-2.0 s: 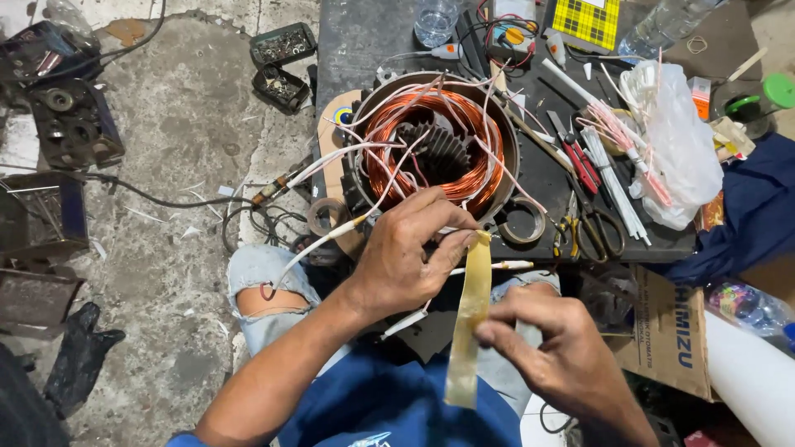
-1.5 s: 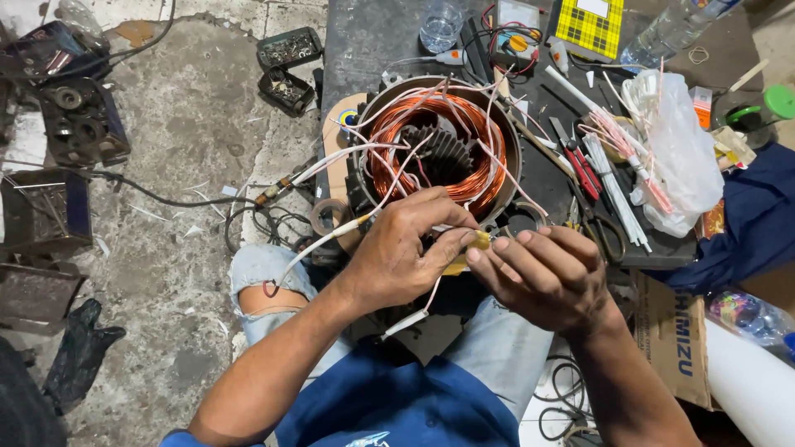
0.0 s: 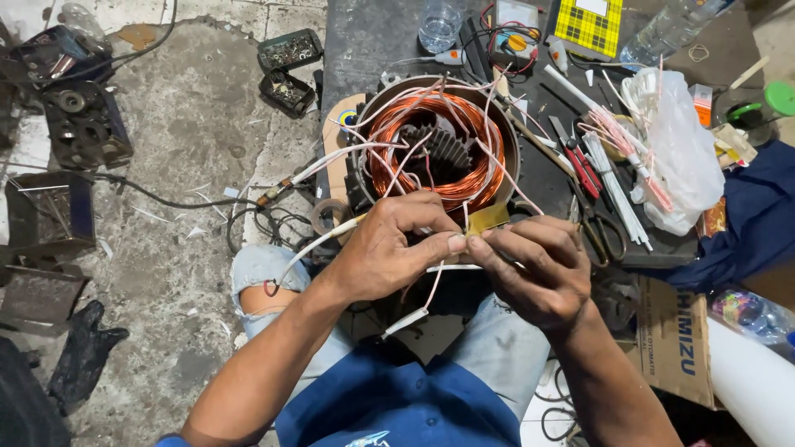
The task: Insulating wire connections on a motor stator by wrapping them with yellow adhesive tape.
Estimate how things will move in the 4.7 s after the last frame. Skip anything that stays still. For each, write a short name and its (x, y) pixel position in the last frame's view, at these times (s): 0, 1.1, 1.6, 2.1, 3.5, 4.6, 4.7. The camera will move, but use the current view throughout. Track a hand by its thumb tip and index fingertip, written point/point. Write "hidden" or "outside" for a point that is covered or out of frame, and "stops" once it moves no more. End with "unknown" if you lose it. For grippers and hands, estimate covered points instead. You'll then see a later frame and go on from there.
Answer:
strip of yellow adhesive tape: (486, 220) (493, 283) (479, 277) (490, 262) (479, 263) (498, 262) (500, 258)
white-sleeved stator wire connection: (455, 231) (450, 234) (450, 238) (472, 256) (461, 245) (475, 253) (472, 251)
left hand: (465, 241)/(462, 249) (471, 238)/(470, 238) (471, 239)/(476, 240) (470, 254)/(476, 251) (481, 242)/(483, 241) (478, 255)/(480, 255) (479, 259)/(481, 258)
right hand: (482, 246)/(470, 250) (508, 290)/(497, 245) (482, 245)/(474, 265) (490, 250)/(478, 242) (481, 256)/(474, 261) (491, 250)/(485, 244) (489, 253)/(483, 249)

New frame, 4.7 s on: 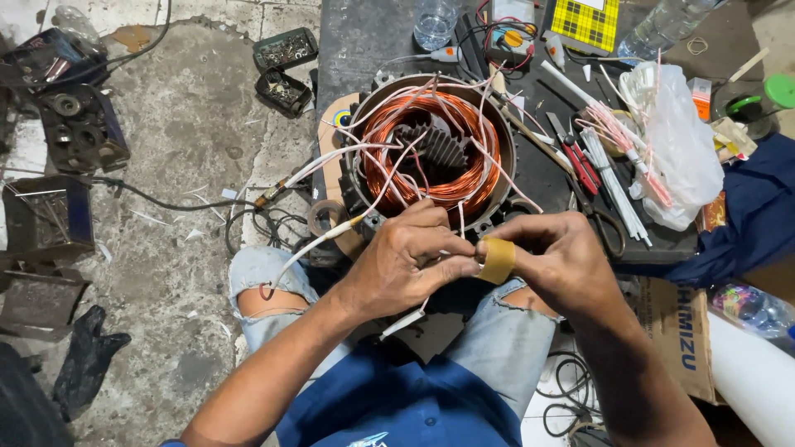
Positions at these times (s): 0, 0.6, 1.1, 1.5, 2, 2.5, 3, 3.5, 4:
strip of yellow adhesive tape: (496, 260) (482, 236) (484, 228) (479, 217) (487, 217) (484, 228) (485, 246) stops
white-sleeved stator wire connection: (467, 253) (445, 234) (447, 231) (445, 230) (447, 230) (451, 230) (463, 226) (458, 225) (457, 230)
left hand: (474, 262)/(477, 261) (472, 237)/(465, 244) (473, 237)/(468, 243) (473, 236)/(468, 238) (472, 235)/(469, 238) (474, 237)/(472, 237) (481, 227)/(483, 223) (473, 227)/(473, 228) (480, 233)/(479, 236)
right hand: (485, 254)/(479, 250) (515, 247)/(525, 252) (491, 245)/(485, 249) (479, 250)/(487, 231) (496, 232)/(501, 229) (502, 235)/(480, 234) (489, 239)/(483, 227) (506, 238)/(493, 229) (493, 243)/(483, 235)

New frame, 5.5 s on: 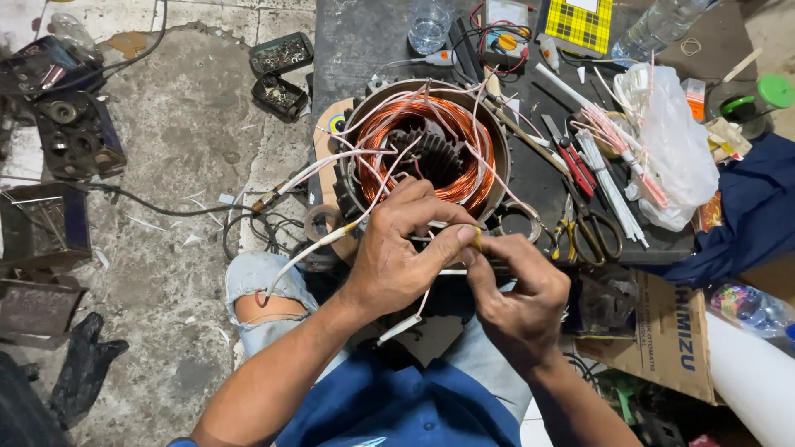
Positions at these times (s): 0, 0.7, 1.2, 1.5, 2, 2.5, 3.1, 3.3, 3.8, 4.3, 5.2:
strip of yellow adhesive tape: (476, 238) (458, 267) (466, 269) (475, 271) (472, 256) (473, 199) (462, 221) (463, 221) (466, 226) (467, 231) (479, 250)
white-sleeved stator wire connection: (447, 226) (446, 233) (464, 241) (465, 250) (448, 250) (462, 240) (466, 239) (468, 241) (461, 241) (467, 237) (477, 233)
left hand: (475, 230)/(475, 224) (468, 242)/(470, 238) (468, 240)/(482, 238) (468, 248)/(476, 245) (465, 254)/(465, 253) (469, 254)/(479, 251) (463, 236)/(468, 230) (465, 238)/(472, 234) (470, 236)/(475, 234) (473, 233)/(475, 232) (475, 233)/(489, 229)
right hand: (468, 246)/(466, 244) (490, 244)/(469, 251) (500, 241)/(479, 244) (486, 252)/(480, 254) (474, 243)/(475, 261) (478, 234)/(482, 258) (502, 213)/(506, 198) (488, 238)/(480, 228) (476, 227)/(465, 230) (474, 238)/(467, 234) (491, 231)/(486, 250)

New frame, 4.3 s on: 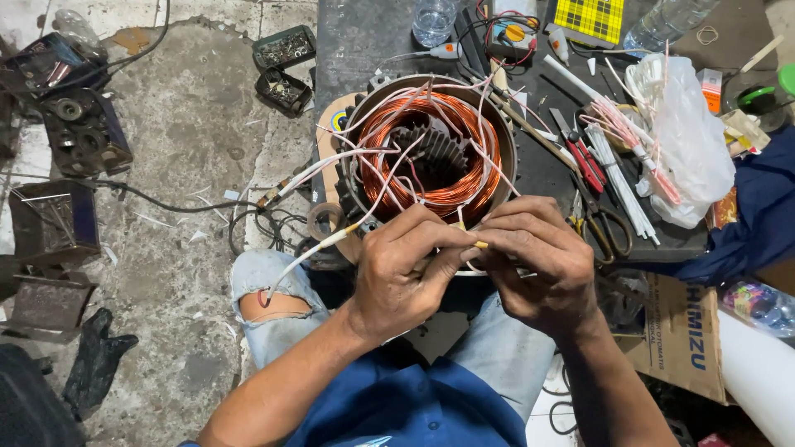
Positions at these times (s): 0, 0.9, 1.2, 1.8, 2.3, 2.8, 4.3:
strip of yellow adhesive tape: (470, 238) (482, 257) (470, 281) (480, 274) (480, 256) (463, 218) (475, 282)
white-sleeved stator wire connection: (470, 245) (481, 239) (483, 243) (468, 240) (465, 250) (460, 249) (490, 244)
left hand: (476, 241)/(477, 240) (478, 240)/(492, 235) (478, 243)/(496, 239) (475, 241)/(493, 219) (468, 255)/(464, 258) (467, 250)/(481, 222) (465, 246)/(490, 246)
right hand: (477, 244)/(469, 240) (495, 237)/(489, 255) (512, 238)/(472, 266) (502, 243)/(491, 242) (488, 247)/(494, 269) (478, 231)/(493, 265) (482, 261)/(481, 280)

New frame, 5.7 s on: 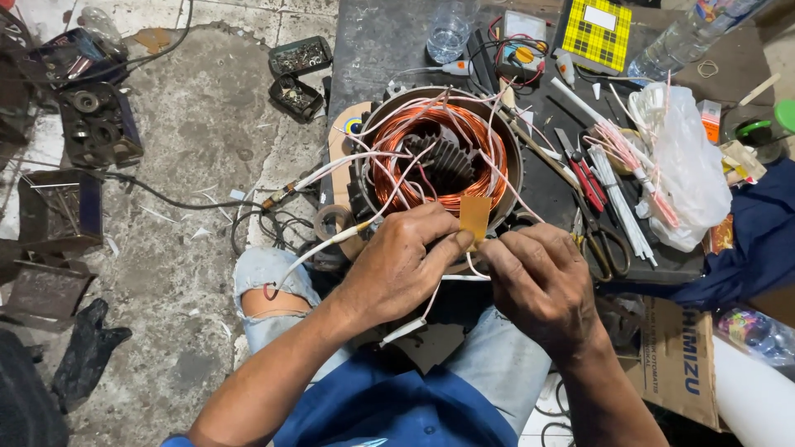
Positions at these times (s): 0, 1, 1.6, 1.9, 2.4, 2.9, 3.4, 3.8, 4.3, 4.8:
strip of yellow adhesive tape: (473, 219) (482, 234) (473, 261) (474, 275) (478, 254) (481, 231) (480, 253) (481, 249) (476, 264) (479, 261)
white-sleeved stator wire connection: (472, 246) (461, 232) (476, 240) (483, 250) (486, 256) (471, 254) (465, 248) (461, 244) (470, 246) (472, 243)
left hand: (465, 232)/(467, 246) (470, 232)/(473, 229) (480, 245)/(475, 241) (443, 268)/(485, 247) (467, 244)/(478, 246) (475, 223)/(495, 195) (471, 248)/(476, 244) (472, 248)/(477, 241) (474, 247)/(474, 250) (474, 245)/(471, 248)
right hand: (488, 250)/(482, 248) (465, 239)/(464, 234) (473, 269)/(476, 275) (481, 271)/(481, 280) (495, 269)/(487, 264) (484, 250)/(480, 258) (484, 251)/(493, 227) (471, 236)/(470, 236) (474, 273)/(476, 278) (488, 257)/(497, 263)

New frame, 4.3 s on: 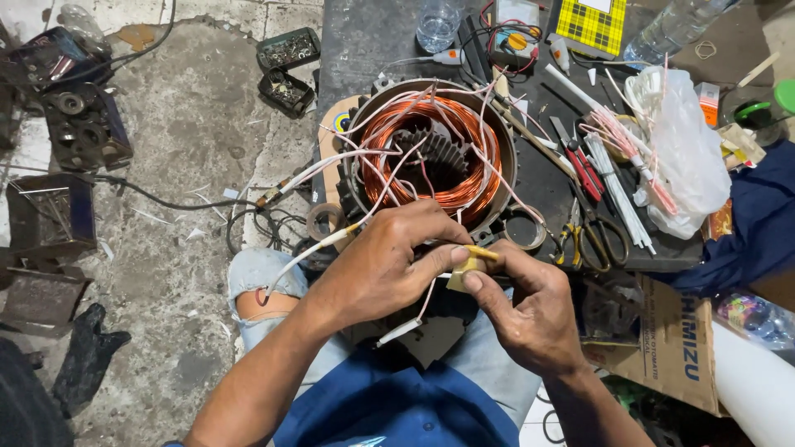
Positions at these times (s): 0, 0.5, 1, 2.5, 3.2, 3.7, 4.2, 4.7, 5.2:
strip of yellow adhesive tape: (468, 266) (471, 262) (489, 259) (486, 257) (487, 248) (483, 252) (474, 257) (471, 241) (468, 247)
white-sleeved stator wire connection: (462, 247) (463, 244) (471, 257) (473, 252) (479, 243) (478, 247) (463, 253) (462, 240) (456, 244)
right hand: (467, 274)/(469, 279) (481, 257)/(490, 263) (475, 254)/(480, 258) (470, 261)/(474, 264) (498, 247)/(481, 257) (489, 251)/(480, 254) (474, 258)/(475, 250) (489, 250)/(463, 253) (476, 245)/(475, 239)

